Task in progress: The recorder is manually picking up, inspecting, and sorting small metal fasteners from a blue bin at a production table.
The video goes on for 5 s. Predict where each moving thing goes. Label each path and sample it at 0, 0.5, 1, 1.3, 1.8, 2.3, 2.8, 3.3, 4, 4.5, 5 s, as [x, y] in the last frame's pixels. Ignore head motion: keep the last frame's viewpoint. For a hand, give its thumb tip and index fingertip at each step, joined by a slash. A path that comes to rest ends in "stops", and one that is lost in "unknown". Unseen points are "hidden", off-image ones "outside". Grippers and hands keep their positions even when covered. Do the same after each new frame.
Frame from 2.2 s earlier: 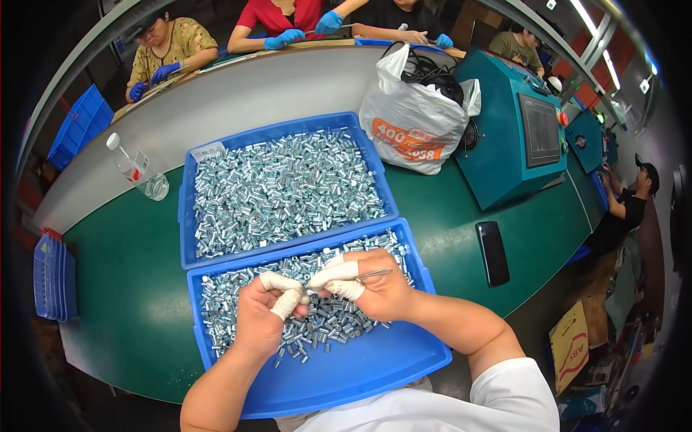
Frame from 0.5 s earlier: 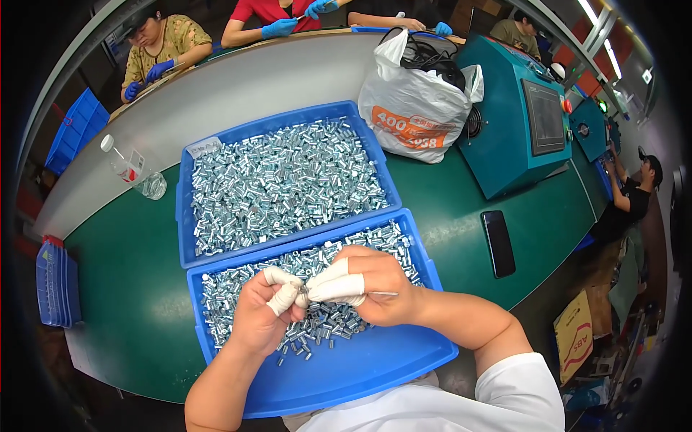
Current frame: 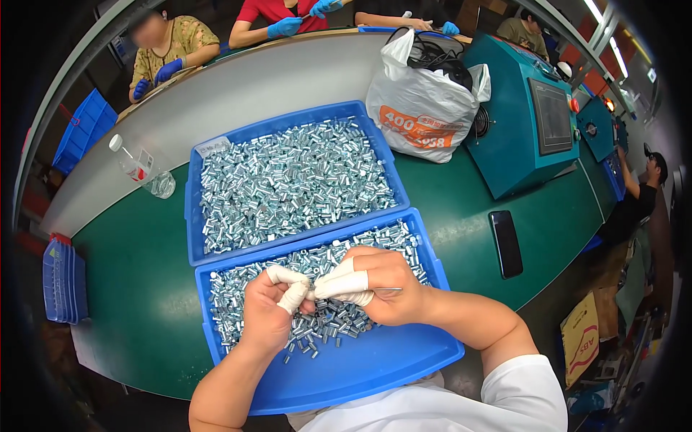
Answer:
thin metal pick tool: [372, 288] [377, 279] [389, 273] [387, 268] [391, 264] [385, 256] [383, 263] [381, 261] [386, 227] [393, 219] [394, 216]
small silver fastener: [311, 288] [315, 290] [340, 279] [343, 275] [342, 273] [336, 274] [329, 280] [328, 285] [280, 279] [242, 306] [213, 327]
left hand: [305, 281]/[301, 280] [307, 285]/[305, 286] [329, 277]/[331, 278] [331, 271]/[331, 275] [333, 272]/[333, 277] [327, 278]/[325, 275] [318, 281]/[320, 281] [321, 287]/[321, 283] [267, 274]/[279, 275] [173, 351]/[170, 350] [155, 344]/[154, 342]
right hand: [346, 291]/[322, 290] [340, 294]/[327, 287] [354, 283]/[348, 283] [358, 278]/[350, 273] [365, 276]/[354, 269] [362, 267]/[353, 257] [349, 275]/[340, 269] [345, 276]/[336, 269] [361, 229]/[344, 222] [370, 219]/[351, 209] [368, 216]/[351, 206]

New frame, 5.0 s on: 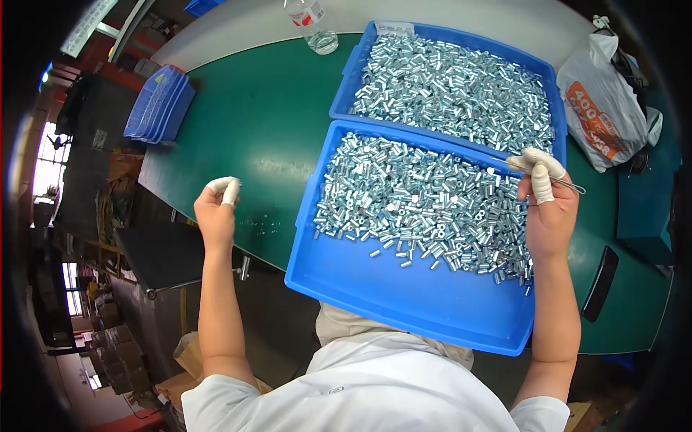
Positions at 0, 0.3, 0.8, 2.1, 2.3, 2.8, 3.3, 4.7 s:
thin metal pick tool: [556, 180] [538, 181] [540, 177] [566, 219] [565, 215] [565, 215] hidden hidden
small silver fastener: [320, 185] [296, 189] [413, 146] hidden hidden hidden hidden hidden
left hand: [236, 181]/[236, 180] [291, 191]/[285, 182] [407, 151]/[407, 141] [434, 214]/[452, 203] [431, 216]/[442, 207] [427, 220]/[439, 208] [423, 218]/[437, 207] [435, 211]/[440, 205]
right hand: [537, 165]/[524, 147] [518, 166]/[505, 154] [519, 161]/[505, 147] [572, 233]/[569, 208] [500, 231]/[495, 214] [488, 232]/[480, 215] [490, 241]/[480, 224] [494, 238]/[481, 224]

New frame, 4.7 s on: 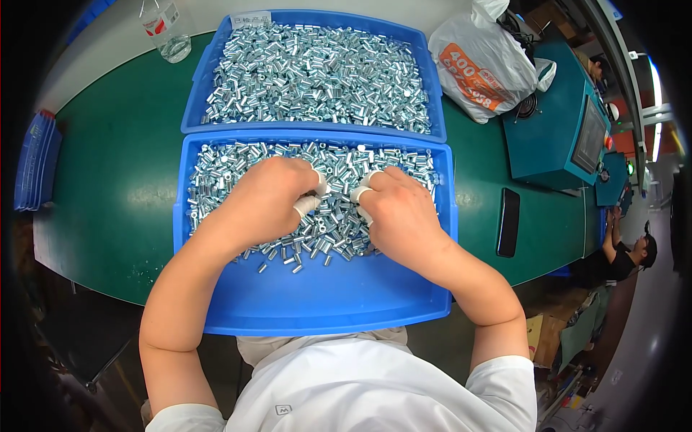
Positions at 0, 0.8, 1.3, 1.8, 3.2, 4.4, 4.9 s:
left hand: [313, 202]/[317, 194] [296, 198]/[320, 198] [308, 204]/[317, 197] [319, 203]/[326, 197] [346, 253]/[351, 233] stops
right hand: [384, 211]/[366, 202] [371, 206]/[365, 194] [369, 207]/[358, 196] [361, 206]/[362, 196] [364, 250]/[368, 232] [366, 254]/[368, 237] [365, 255]/[369, 231]

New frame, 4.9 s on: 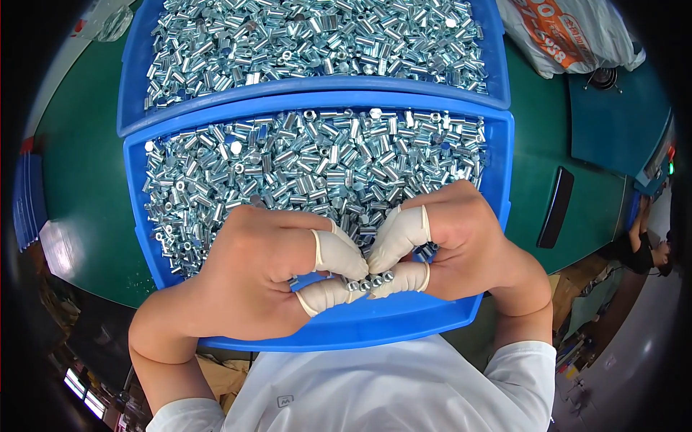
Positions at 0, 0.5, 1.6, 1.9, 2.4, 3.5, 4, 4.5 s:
bunch of four silver fasteners: [371, 282] [371, 285] [363, 250] [362, 247] [365, 234] hidden hidden hidden
left hand: [354, 291]/[357, 271] [354, 293]/[358, 273] [350, 269]/[349, 247] [351, 271]/[351, 240] [350, 248]/[350, 227] [294, 171]/[303, 146] [262, 159]/[268, 129] [246, 164]/[255, 145]
right hand: [376, 287]/[382, 261] [375, 299]/[384, 272] [370, 284]/[374, 248] [371, 279]/[373, 245] [371, 256]/[371, 225] [388, 166]/[378, 144] [388, 168]/[386, 159] [364, 186]/[361, 172]

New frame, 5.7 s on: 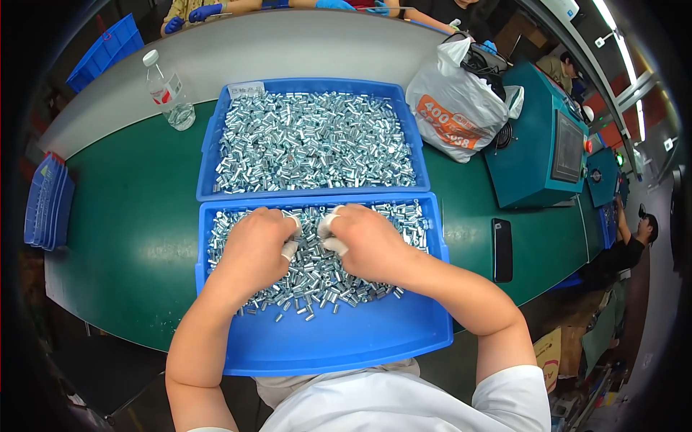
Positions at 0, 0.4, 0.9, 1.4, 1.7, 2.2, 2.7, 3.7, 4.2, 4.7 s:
bunch of four silver fasteners: hidden [344, 254] [345, 268] [345, 258] [345, 256] [351, 253] [349, 251] [345, 247] [336, 256] [345, 270]
left hand: [289, 245]/[291, 236] [294, 242]/[288, 239] [282, 255]/[289, 249] [285, 250]/[291, 249] [290, 255]/[298, 250] [286, 257]/[298, 253] [281, 258]/[294, 246] [301, 258]/[304, 244] [330, 266]/[330, 249] [337, 280]/[336, 261]
right hand: [335, 240]/[327, 235] [346, 259]/[344, 253] [347, 271]/[338, 261] [347, 262]/[339, 256] [347, 259]/[337, 255] [353, 257]/[345, 253] [347, 258]/[341, 249] [348, 253]/[339, 244] [346, 262]/[337, 248] [354, 277]/[348, 261]

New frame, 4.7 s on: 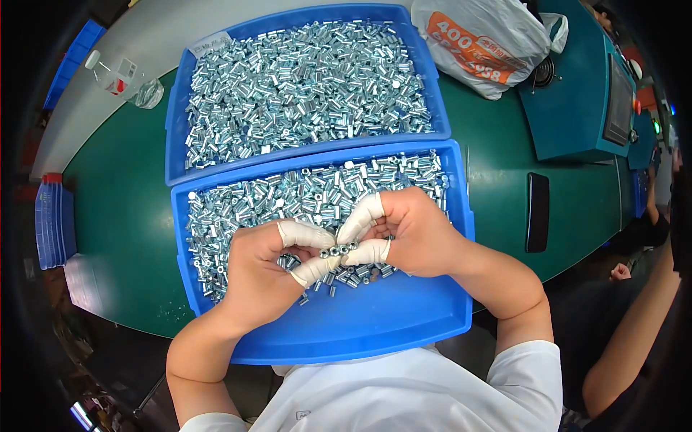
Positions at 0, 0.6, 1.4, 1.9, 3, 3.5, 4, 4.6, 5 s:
bunch of four silver fasteners: [338, 251] [349, 270] [353, 281] [352, 284] [353, 282] [354, 283] [354, 276] [350, 268] [349, 268]
left hand: [330, 262]/[326, 240] [341, 279]/[335, 261] [339, 289]/[337, 273] [345, 294]/[340, 271] [345, 293]/[339, 269] [344, 294]/[339, 269] [344, 292]/[339, 270] [342, 283]/[337, 266] [337, 293]/[336, 263]
right hand: [349, 260]/[341, 240] [355, 273]/[353, 260] [353, 286]/[356, 270] [357, 291]/[356, 272] [360, 282]/[354, 267] [362, 285]/[354, 267] [358, 287]/[359, 267] [357, 285]/[354, 261] [357, 283]/[352, 261]

